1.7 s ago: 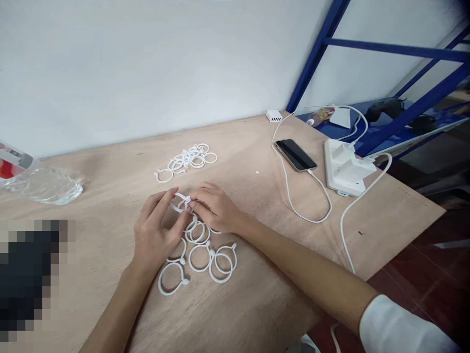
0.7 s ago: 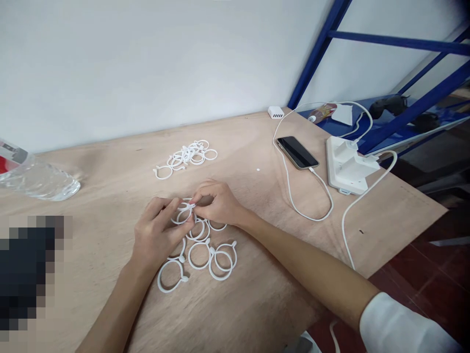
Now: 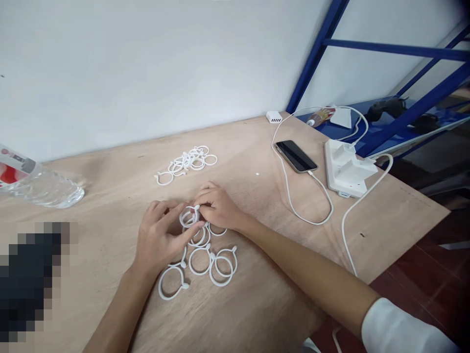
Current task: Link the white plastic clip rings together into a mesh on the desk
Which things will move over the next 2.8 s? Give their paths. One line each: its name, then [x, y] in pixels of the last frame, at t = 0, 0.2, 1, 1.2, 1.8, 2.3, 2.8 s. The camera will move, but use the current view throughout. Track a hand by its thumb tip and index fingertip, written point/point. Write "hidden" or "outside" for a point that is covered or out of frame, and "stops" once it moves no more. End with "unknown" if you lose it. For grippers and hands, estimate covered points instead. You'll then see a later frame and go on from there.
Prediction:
white plastic clip ring: [165, 178] [165, 178] [177, 207] [177, 209] [178, 211] [181, 213] [183, 215]
left hand: [195, 219]/[193, 205] [171, 206]/[177, 203] [183, 210]/[180, 204] [182, 213]/[182, 202] [183, 217]/[184, 199] [187, 217]/[187, 200] [191, 218]/[190, 200]
right hand: [202, 206]/[193, 216] [207, 199]/[186, 200] [201, 200]/[189, 197] [201, 199]/[190, 194] [194, 208]/[182, 203] [194, 208]/[188, 207] [197, 208]/[193, 212]

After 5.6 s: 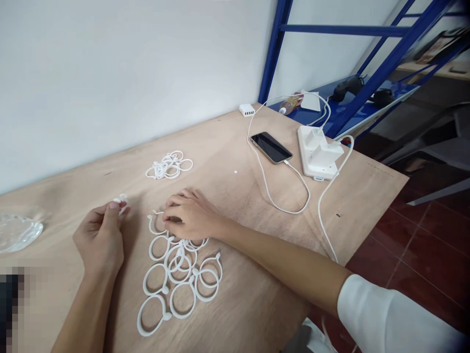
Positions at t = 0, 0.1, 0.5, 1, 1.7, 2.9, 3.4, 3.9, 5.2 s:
white plastic clip ring: [120, 204] [126, 205] [149, 208] [149, 229] [154, 222] [158, 225] [166, 235] [166, 235] hidden
white plastic clip ring: [157, 223] [164, 217] [176, 199] [176, 190] [176, 190] [175, 189] [171, 199] [146, 214] [161, 222]
right hand: [164, 223]/[164, 223] [169, 214]/[166, 215] [171, 210]/[170, 207] [171, 223]/[162, 219] [168, 222]/[167, 220] [182, 206]/[169, 198] [178, 204]/[174, 205] [163, 222]/[157, 227] [172, 215]/[163, 218]

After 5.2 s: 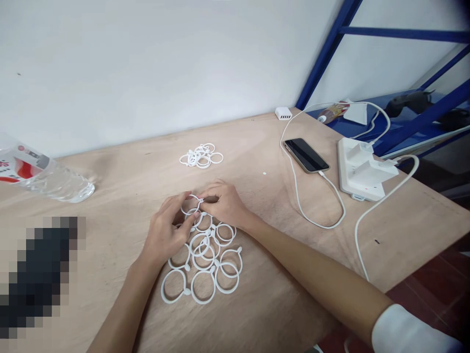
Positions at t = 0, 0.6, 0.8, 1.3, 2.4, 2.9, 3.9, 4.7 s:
white plastic clip ring: [191, 205] [190, 207] [190, 208] [190, 208] [193, 216] hidden hidden hidden
white plastic clip ring: hidden hidden hidden hidden [182, 172] [193, 198] [192, 205] [190, 212]
left hand: [197, 212]/[192, 193] [195, 213]/[193, 198] [195, 213]/[194, 199] [197, 215]/[194, 198] [189, 181]/[183, 180] [195, 207]/[196, 203] [198, 209]/[194, 193] [197, 213]/[198, 205]
right hand: [200, 202]/[193, 202] [198, 203]/[193, 206] [198, 204]/[194, 207] [202, 204]/[195, 200] [204, 189]/[200, 184] [203, 196]/[197, 187] [203, 201]/[194, 199] [200, 208]/[197, 208]

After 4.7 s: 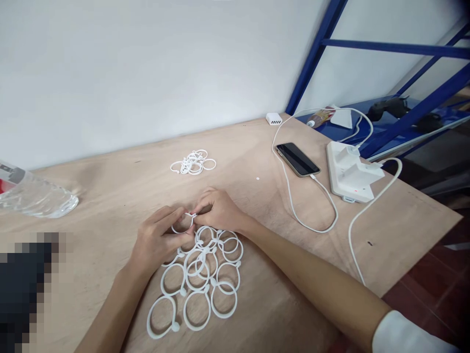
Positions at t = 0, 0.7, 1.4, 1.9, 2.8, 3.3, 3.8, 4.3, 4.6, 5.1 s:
white plastic clip ring: [182, 223] [184, 221] [181, 213] [182, 213] [180, 212] [183, 213] [184, 212] [172, 253] [172, 253] hidden
white plastic clip ring: [177, 167] [177, 167] [180, 165] [178, 169] [184, 208] [185, 210] [183, 209] [175, 243] [175, 243] hidden
left hand: [189, 223]/[189, 215] [191, 222]/[190, 212] [190, 178]/[185, 173] [171, 178]/[177, 173] [189, 215]/[183, 197] [192, 218]/[191, 204] [194, 218]/[189, 201] [177, 199]/[181, 196] [197, 183]/[199, 181] [188, 211]/[187, 202]
right hand: [193, 218]/[189, 218] [194, 216]/[191, 217] [192, 213]/[187, 210] [191, 212]/[187, 211] [193, 209]/[186, 204] [196, 209]/[192, 211] [198, 207]/[191, 208] [204, 198]/[189, 190] [210, 191]/[199, 184] [207, 196]/[196, 186]

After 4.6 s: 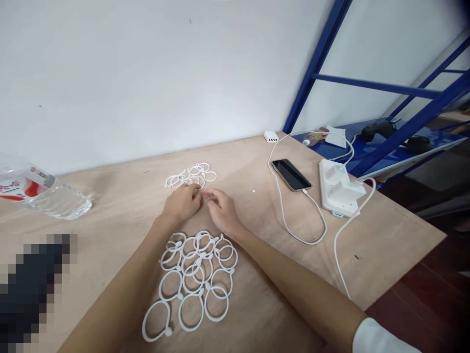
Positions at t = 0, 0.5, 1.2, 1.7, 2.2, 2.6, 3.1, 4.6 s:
white plastic clip ring: hidden [185, 210] [182, 219] [183, 223] [184, 222] [187, 226] [183, 235] hidden
white plastic clip ring: hidden hidden hidden hidden hidden [195, 181] [179, 211] [183, 220]
left hand: [197, 193]/[199, 191] [188, 218]/[188, 210] [189, 224]/[185, 209] [188, 227]/[189, 214] [190, 221]/[190, 213] [202, 191]/[198, 189] [183, 218]/[179, 213] [190, 225]/[188, 217]
right hand: [209, 201]/[199, 193] [206, 205]/[196, 195] [192, 218]/[187, 213] [194, 222]/[191, 224] [196, 220]/[193, 224] [199, 212]/[190, 217] [199, 209]/[191, 211] [194, 219]/[192, 219]

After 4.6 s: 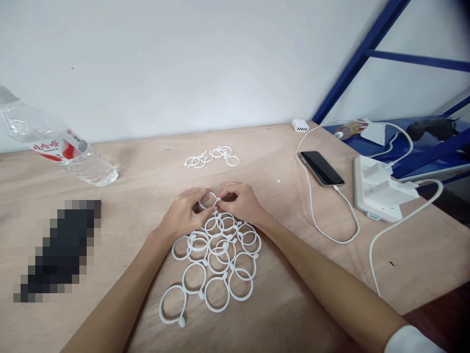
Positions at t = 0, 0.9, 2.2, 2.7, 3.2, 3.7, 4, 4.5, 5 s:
white plastic clip ring: [208, 200] [208, 201] [201, 208] [201, 208] [201, 208] [201, 208] [201, 208] [201, 208] hidden
white plastic clip ring: hidden hidden [206, 170] [192, 177] [185, 173] [186, 165] [204, 177] [211, 186] [210, 188]
white plastic clip ring: hidden hidden [208, 172] [197, 170] [192, 168] [190, 160] [212, 175] [207, 162] [202, 163]
left hand: [215, 206]/[212, 198] [216, 206]/[210, 204] [207, 181]/[205, 179] [202, 175]/[196, 165] [196, 177]/[188, 162] [187, 162]/[182, 163] [213, 181]/[203, 167] [193, 164]/[198, 159] [212, 189]/[209, 175]
right hand: [218, 201]/[216, 201] [218, 202]/[219, 203] [224, 196]/[212, 191] [224, 194]/[214, 190] [224, 193]/[214, 190] [225, 194]/[215, 190] [222, 188]/[218, 176] [219, 189]/[215, 184] [220, 189]/[214, 185]

